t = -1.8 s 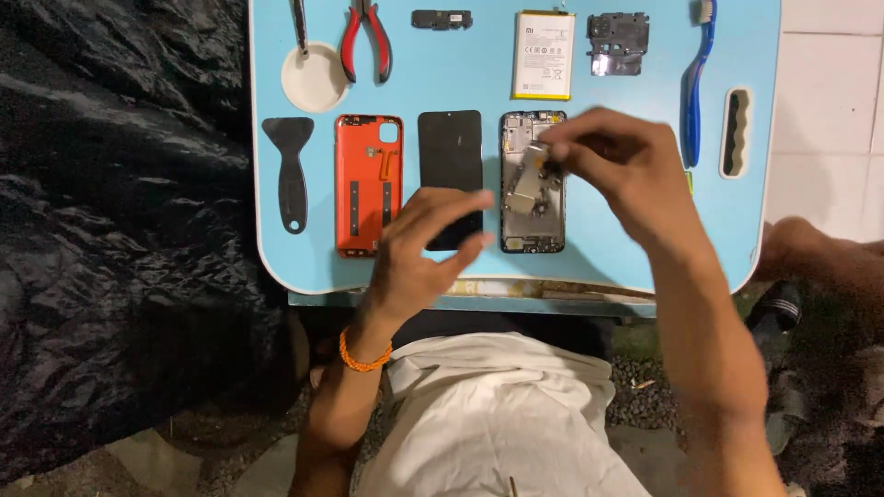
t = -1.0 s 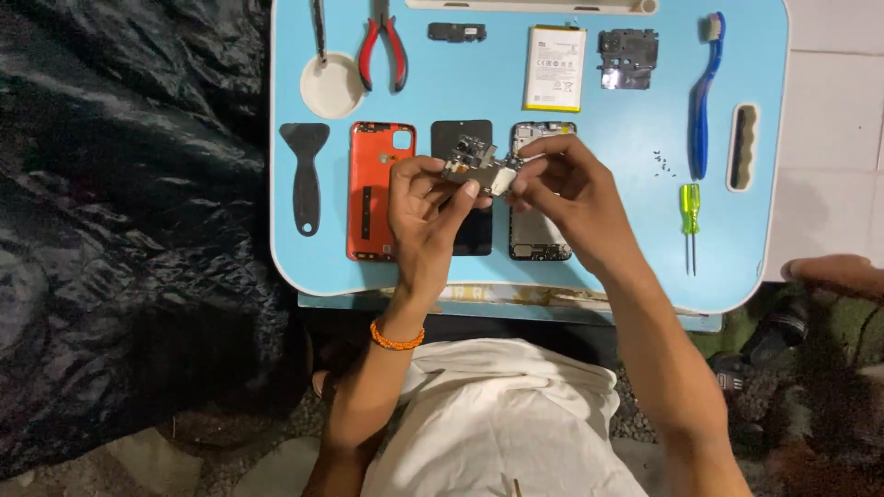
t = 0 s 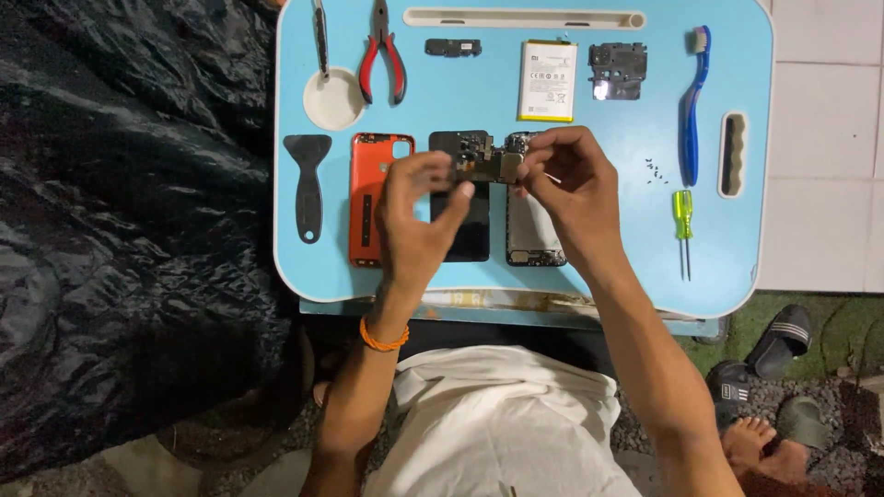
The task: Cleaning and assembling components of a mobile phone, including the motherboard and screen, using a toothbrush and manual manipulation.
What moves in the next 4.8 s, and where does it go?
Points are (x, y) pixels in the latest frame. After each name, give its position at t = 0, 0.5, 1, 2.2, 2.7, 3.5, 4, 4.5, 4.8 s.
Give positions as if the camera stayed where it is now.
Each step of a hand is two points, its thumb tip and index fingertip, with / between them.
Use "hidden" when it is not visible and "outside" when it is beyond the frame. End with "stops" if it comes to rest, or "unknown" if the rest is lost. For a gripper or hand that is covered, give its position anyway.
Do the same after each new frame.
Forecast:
phone motherboard with metal shields: (486, 160) (489, 198) (479, 206) (454, 88) stops
phone screen panel, black front and white back: (461, 210) (461, 210) (461, 210) (461, 210) (461, 210) (461, 210) (475, 189) (470, 193) (468, 193)
left hand: (472, 183)/(442, 153) (499, 218)/(480, 155) (488, 248)/(459, 159) (424, 212)/(415, 179) (412, 207)/(407, 183) (510, 233)/(495, 187) (494, 249)/(473, 196) (492, 251)/(468, 204) (496, 277)/(465, 218)
right hand: (519, 167)/(532, 144) (505, 227)/(525, 194) (494, 238)/(497, 169) (474, 100)/(463, 49) (486, 109)/(473, 46) (593, 189)/(584, 176) (509, 152)/(491, 126) (487, 135)/(471, 110) (491, 133)/(475, 112)

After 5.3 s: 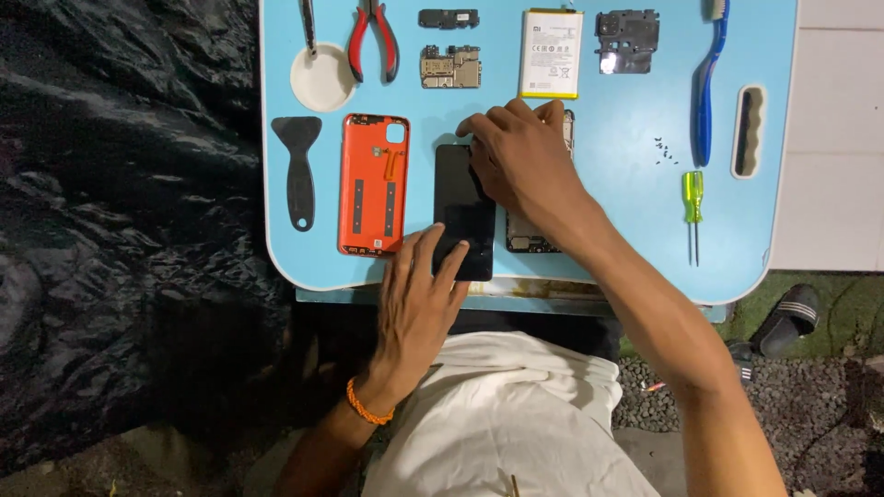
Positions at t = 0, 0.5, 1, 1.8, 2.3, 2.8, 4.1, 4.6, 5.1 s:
phone screen panel, black front and white back: (464, 213) (462, 217) (468, 181) (500, 203) (505, 219) (510, 225) (516, 205) (509, 199) (517, 171)
left hand: (468, 273)/(467, 241) (463, 279)/(469, 261) (425, 235)/(416, 228) (453, 227)/(473, 193) (467, 241)/(499, 197) (469, 243)/(509, 207) (468, 230)/(500, 246) (468, 221)/(518, 185) (459, 175)/(500, 153)
right hand: (482, 143)/(469, 137) (518, 137)/(499, 122) (484, 234)/(485, 207) (573, 201)/(583, 114) (580, 180)/(564, 102) (550, 163)/(520, 86) (467, 239)/(429, 171) (635, 9)/outside (548, 169)/(548, 163)

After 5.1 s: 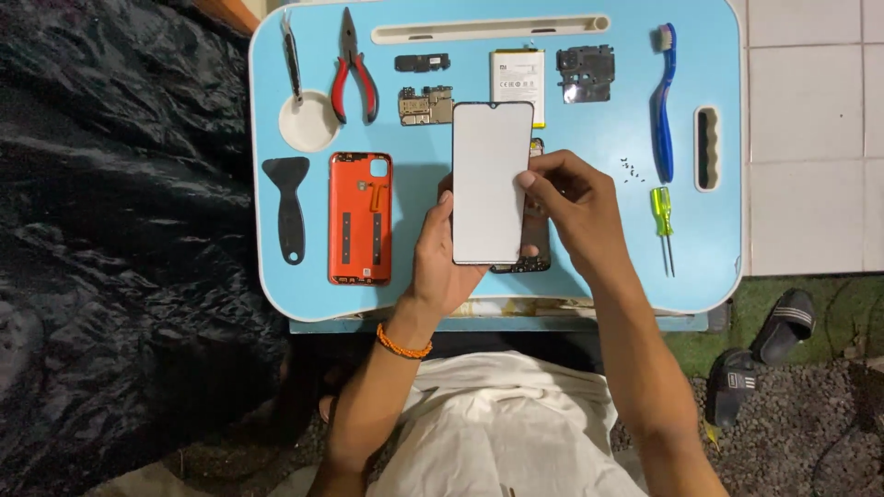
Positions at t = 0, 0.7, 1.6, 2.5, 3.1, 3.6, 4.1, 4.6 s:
left hand: (438, 190)/(475, 167) (446, 188)/(502, 172) (454, 201)/(476, 175) (448, 193)/(496, 175) (448, 196)/(493, 175) (451, 197)/(495, 179) (453, 197)/(498, 179) (447, 196)/(489, 182)
right hand: (521, 179)/(521, 174) (520, 194)/(519, 184) (529, 187)/(528, 172) (522, 191)/(522, 176) (538, 153)/(536, 116) (545, 153)/(551, 126) (530, 167)/(540, 123) (516, 194)/(516, 156)

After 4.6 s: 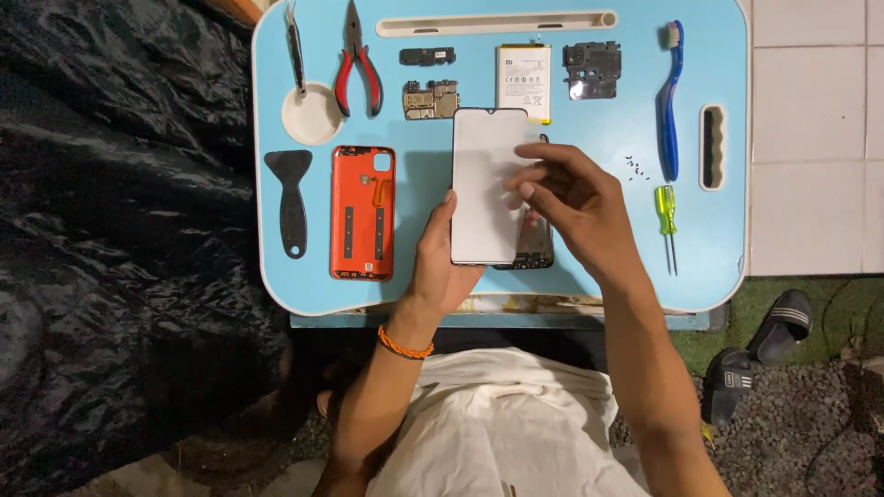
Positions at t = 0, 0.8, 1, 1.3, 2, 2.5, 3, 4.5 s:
blue toothbrush: (667, 101) (667, 101) (667, 101) (667, 101) (667, 101) (667, 101) (669, 93) (539, 220)
left hand: (448, 192)/(490, 179) (454, 192)/(500, 178) (455, 192)/(497, 175) (436, 188)/(486, 173) (442, 192)/(487, 178) (464, 205)/(512, 189) (436, 199)/(491, 174) (441, 195)/(494, 176)
right hand: (517, 191)/(518, 152) (537, 165)/(533, 128) (531, 171)/(536, 126) (515, 177)/(537, 123) (517, 173)/(540, 109) (513, 138)/(581, 56) (647, 124)/(661, 102) (557, 220)/(536, 215)

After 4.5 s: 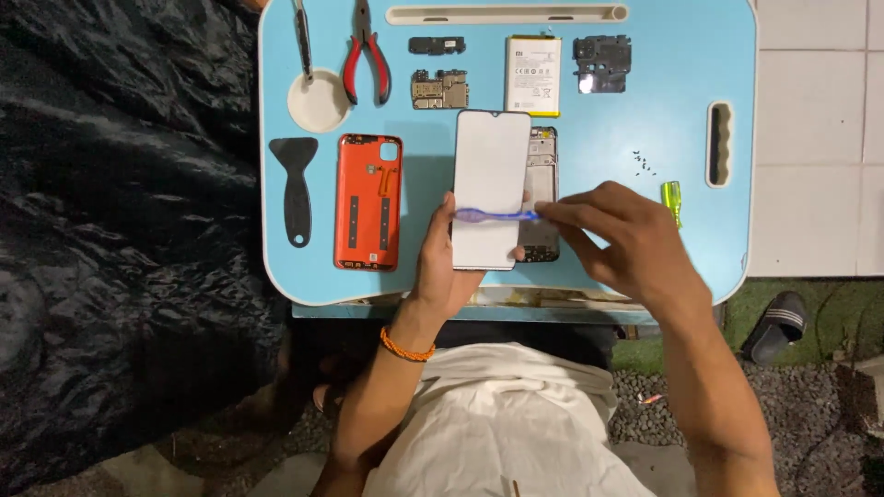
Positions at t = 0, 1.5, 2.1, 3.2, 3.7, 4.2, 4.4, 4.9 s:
phone screen panel, black front and white back: (489, 191) (484, 197) (480, 190) (472, 184) (472, 182) (472, 183) (465, 186) (463, 184)
blue toothbrush: (546, 215) (566, 174) (584, 184) (541, 243) (551, 257) (542, 252) (529, 256) (552, 250)
left hand: (446, 189)/(500, 170) (438, 200)/(492, 189) (439, 197)/(490, 176) (431, 186)/(481, 167) (429, 184)/(479, 160) (431, 184)/(478, 163) (422, 189)/(472, 169) (423, 184)/(469, 166)
right hand: (562, 216)/(542, 211) (581, 180)/(573, 190) (603, 197)/(588, 201) (566, 246)/(548, 253) (579, 259)/(557, 265) (566, 252)/(548, 257) (558, 259)/(536, 265) (577, 253)/(558, 257)

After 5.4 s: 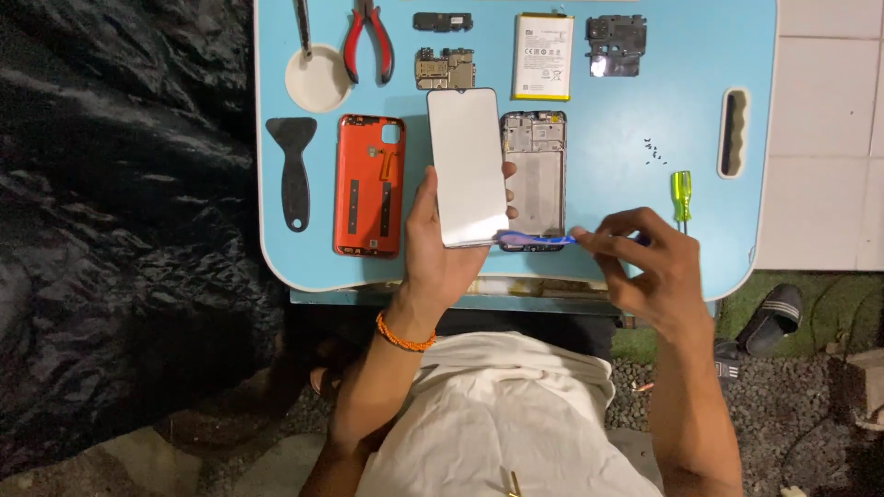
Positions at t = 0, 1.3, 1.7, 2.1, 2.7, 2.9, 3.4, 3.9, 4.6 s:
phone screen panel, black front and white back: (468, 167) (470, 165) (477, 170) (482, 169) (476, 169) (475, 170) (471, 162) (469, 163) (490, 163)
blue toothbrush: (575, 239) (550, 245) (537, 248) (528, 249) (544, 249) (552, 248) (597, 244) (570, 244) (532, 247)
left hand: (425, 165)/(475, 143) (429, 170)/(480, 150) (432, 166)/(483, 149) (436, 167)/(489, 147) (435, 167)/(484, 147) (435, 170)/(485, 151) (431, 163)/(478, 137) (427, 165)/(475, 142) (447, 161)/(505, 145)
right hand: (601, 234)/(579, 244) (580, 248)/(555, 244) (569, 247)/(548, 250) (562, 244)/(532, 252) (575, 258)/(547, 252) (582, 254)/(558, 251) (622, 252)/(598, 250) (602, 254)/(572, 247) (570, 248)/(539, 255)

